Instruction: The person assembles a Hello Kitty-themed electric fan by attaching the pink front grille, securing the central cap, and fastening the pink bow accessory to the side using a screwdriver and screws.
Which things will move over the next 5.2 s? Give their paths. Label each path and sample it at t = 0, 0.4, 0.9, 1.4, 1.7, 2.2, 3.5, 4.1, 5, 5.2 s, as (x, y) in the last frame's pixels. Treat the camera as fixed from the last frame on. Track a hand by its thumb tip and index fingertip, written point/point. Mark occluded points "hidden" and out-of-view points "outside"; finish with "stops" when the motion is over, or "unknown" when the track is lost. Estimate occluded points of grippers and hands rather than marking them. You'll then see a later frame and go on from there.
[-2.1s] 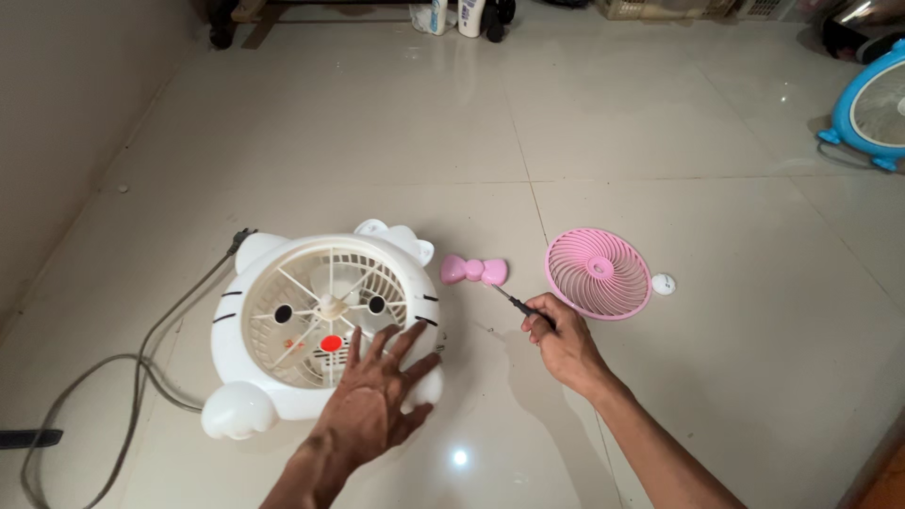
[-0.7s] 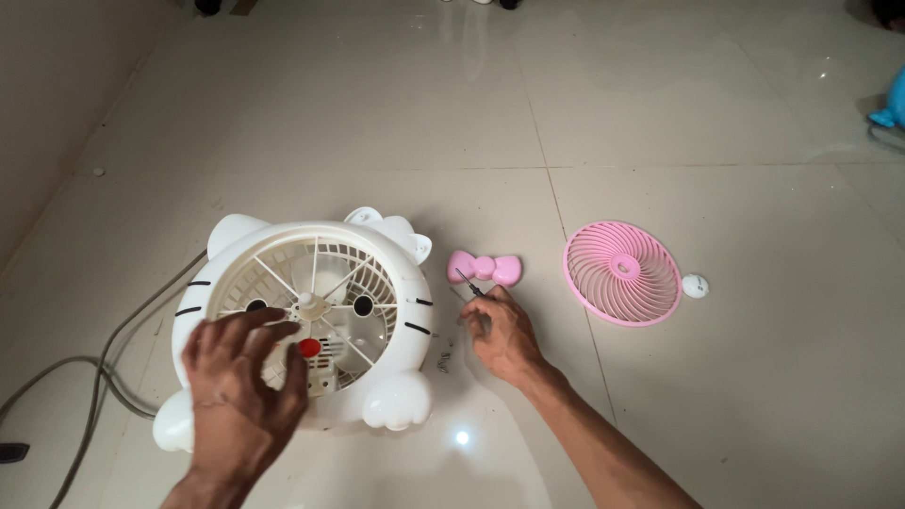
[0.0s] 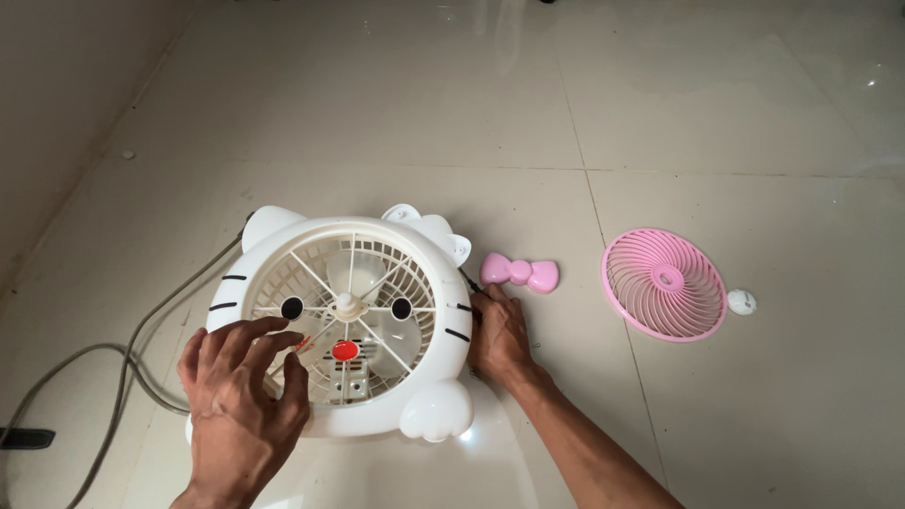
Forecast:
black-handled screwdriver: (474, 286) (535, 295) (523, 283) (438, 314) (436, 333) (453, 382) (369, 272) (377, 281) (349, 289) (338, 295)
small metal screw: hidden hidden hidden (420, 367) (407, 380) (372, 366) hidden hidden hidden hidden
left hand: (295, 366)/(298, 343) (291, 369)/(294, 347) (352, 354)/(358, 324) (419, 395)/(408, 361) (402, 401)/(390, 395) (360, 376)/(360, 382) (337, 325)/(343, 315) (350, 312)/(358, 297) (335, 352)/(322, 278) (331, 360)/(315, 291)
right hand: (464, 323)/(461, 315) (523, 317)/(518, 318) (511, 305)/(508, 313) (439, 341)/(437, 351) (423, 359)/(415, 365) (444, 393)/(441, 380) (362, 260)/(368, 256) (377, 274)/(379, 271) (345, 273)/(359, 272) (344, 269)/(342, 260)

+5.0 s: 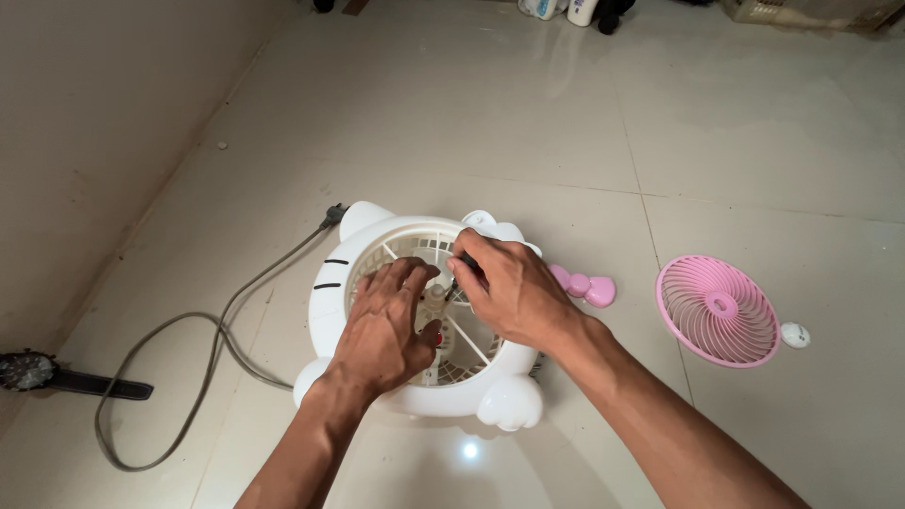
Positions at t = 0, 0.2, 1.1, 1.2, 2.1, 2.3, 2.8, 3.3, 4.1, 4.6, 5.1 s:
black-handled screwdriver: (458, 280) (457, 282) hidden hidden (463, 284) (461, 279) (459, 272) (503, 254) (645, 309) (644, 373) (640, 386)
left hand: (433, 338)/(427, 269) (429, 344)/(418, 280) (432, 343)/(410, 280) (432, 341)/(408, 283) (428, 346)/(410, 287) (427, 347)/(410, 290) (427, 346)/(408, 295) (426, 307)/(419, 276) (658, 314)/(666, 301) (657, 365)/(663, 359) (652, 379)/(657, 371)
right hand: (458, 265)/(466, 265) (464, 260)/(461, 252) (456, 259)/(466, 257) (460, 259)/(455, 237) (467, 270)/(471, 263) (464, 282)/(471, 267) (455, 281)/(465, 265) (525, 257)/(524, 249) (714, 331)/(710, 310) (706, 387)/(708, 370) (702, 396)/(703, 377)

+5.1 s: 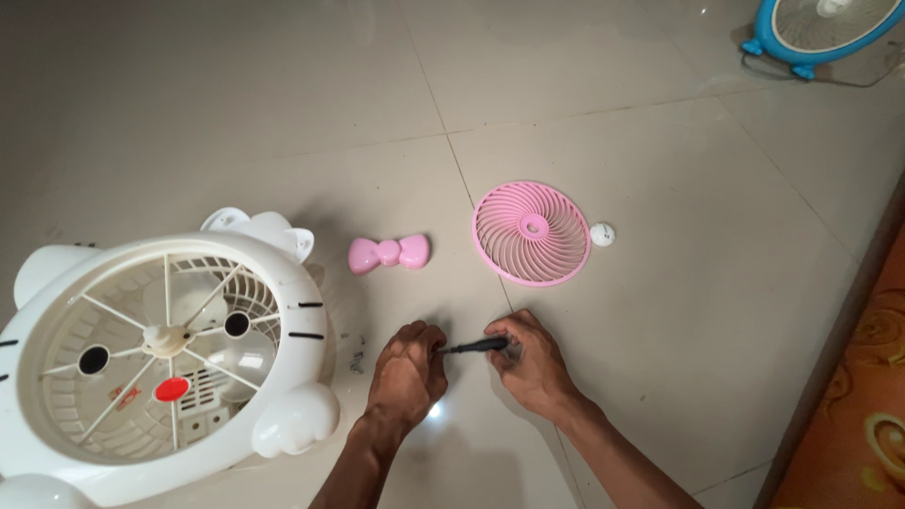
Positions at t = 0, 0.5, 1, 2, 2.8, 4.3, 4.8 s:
black-handled screwdriver: (474, 346) (456, 361) stops
round pink fan grille: (530, 233) (530, 233) (532, 243) (502, 195) (81, 238) (183, 343) (184, 345)
left hand: (433, 358)/(439, 346) (483, 293)/(483, 263) (502, 263)/(481, 226) (426, 231)/(421, 186) outside outside (5, 478)/outside
right hand: (492, 357)/(488, 337) (580, 275)/(593, 262) (579, 267)/(604, 255) (572, 220)/(586, 202) (72, 338)/(115, 262) (176, 413)/(199, 363) (77, 464)/(94, 355)

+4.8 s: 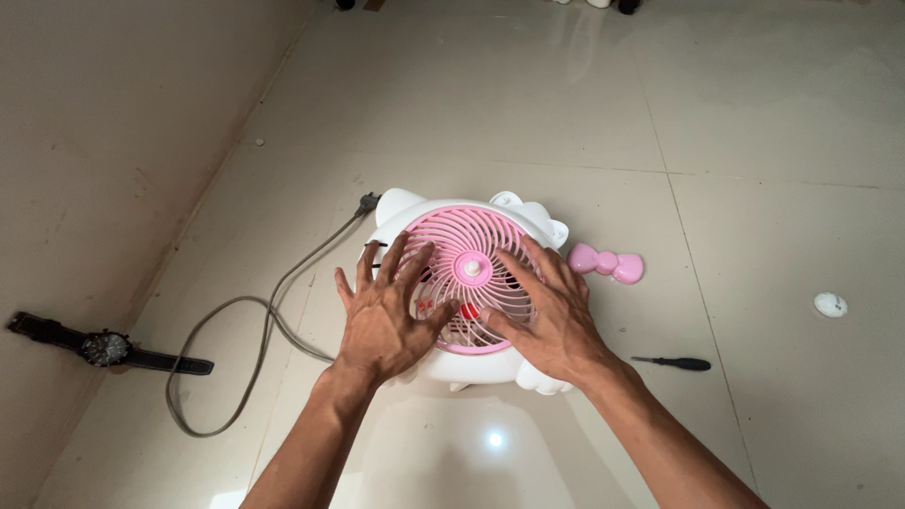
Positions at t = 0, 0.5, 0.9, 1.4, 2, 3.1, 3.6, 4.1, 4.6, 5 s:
round white fan cap: (830, 304) (830, 304) (830, 304) (830, 304) hidden (841, 302) (837, 308) (813, 212) (603, 187) (518, 226)
left hand: (454, 312)/(430, 250) (442, 304)/(427, 247) (446, 299)/(423, 245) (463, 274)/(442, 216) (810, 224)/(813, 173) (836, 313)/(829, 292) (827, 307)/(820, 292) (858, 214)/(841, 205) (617, 193)/(616, 177) (513, 245)/(508, 220)
right hand: (486, 319)/(503, 253) (475, 321)/(501, 258) (477, 320)/(504, 257) (542, 299)/(577, 233) (886, 264)/outside (885, 315)/(901, 291) (870, 313)/(884, 297) (889, 228)/outside (676, 221)/(671, 174) (543, 258)/(541, 220)

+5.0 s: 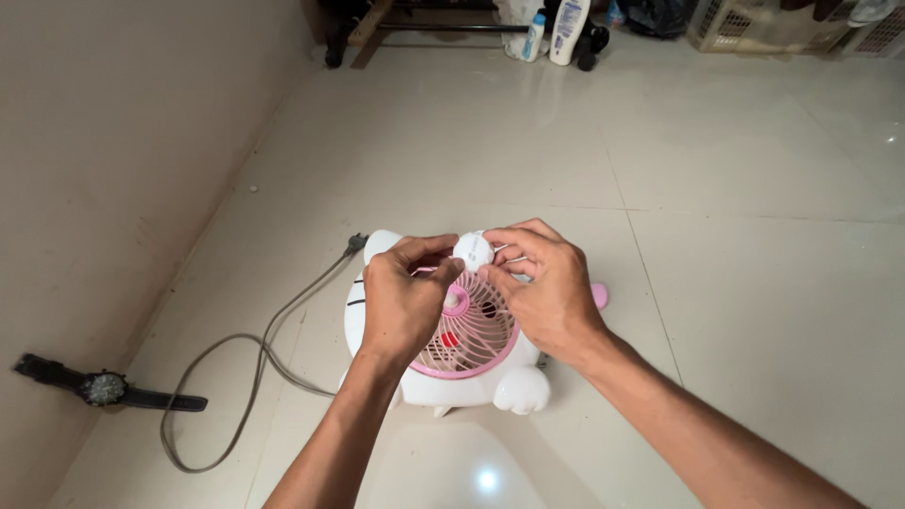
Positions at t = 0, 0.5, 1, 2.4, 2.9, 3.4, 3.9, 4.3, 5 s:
round white fan cap: (472, 252) (458, 285) (455, 293) (442, 296) stops
left hand: (456, 262)/(454, 241) (440, 293)/(444, 274) (439, 304)/(441, 283) (408, 330)/(378, 276) (409, 338)/(386, 287) stops
right hand: (481, 273)/(479, 241) (464, 302)/(465, 276) (463, 309)/(461, 284) (447, 311)/(437, 286) (422, 312)/(465, 300) (445, 310)/(454, 293) (456, 315)/(435, 288) (442, 311)/(444, 276) (442, 312)/(444, 286)

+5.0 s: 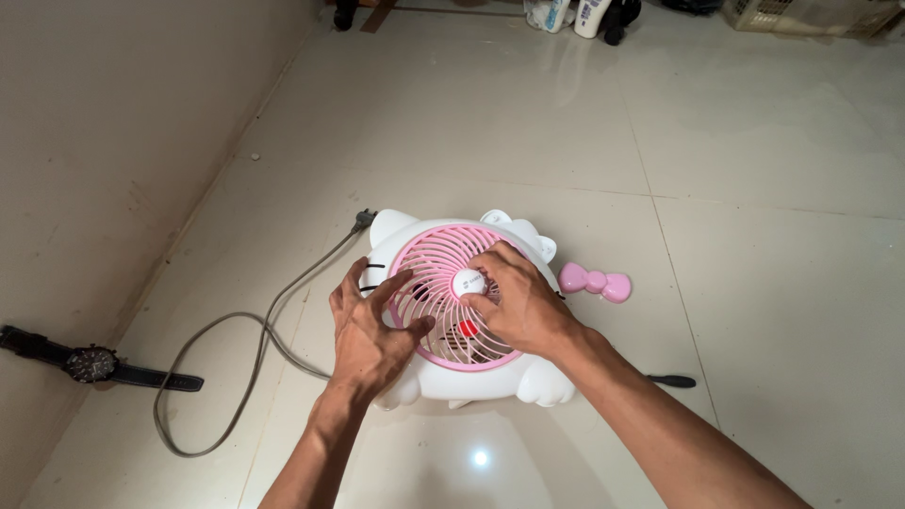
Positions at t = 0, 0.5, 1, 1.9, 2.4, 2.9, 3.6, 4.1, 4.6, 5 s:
left hand: (433, 328)/(411, 275) (434, 328)/(412, 276) (433, 330)/(413, 274) (447, 334)/(447, 284) (448, 331)/(448, 283) (449, 330)/(447, 281) (444, 331)/(449, 283) (445, 325)/(447, 278) (445, 327)/(447, 279) (450, 324)/(443, 267)
right hand: (468, 301)/(471, 272) (464, 300)/(465, 269) (485, 307)/(454, 278) (487, 325)/(478, 276) (483, 319)/(483, 273) (486, 318)/(482, 272) (477, 312)/(478, 277) (486, 315)/(479, 271) stops

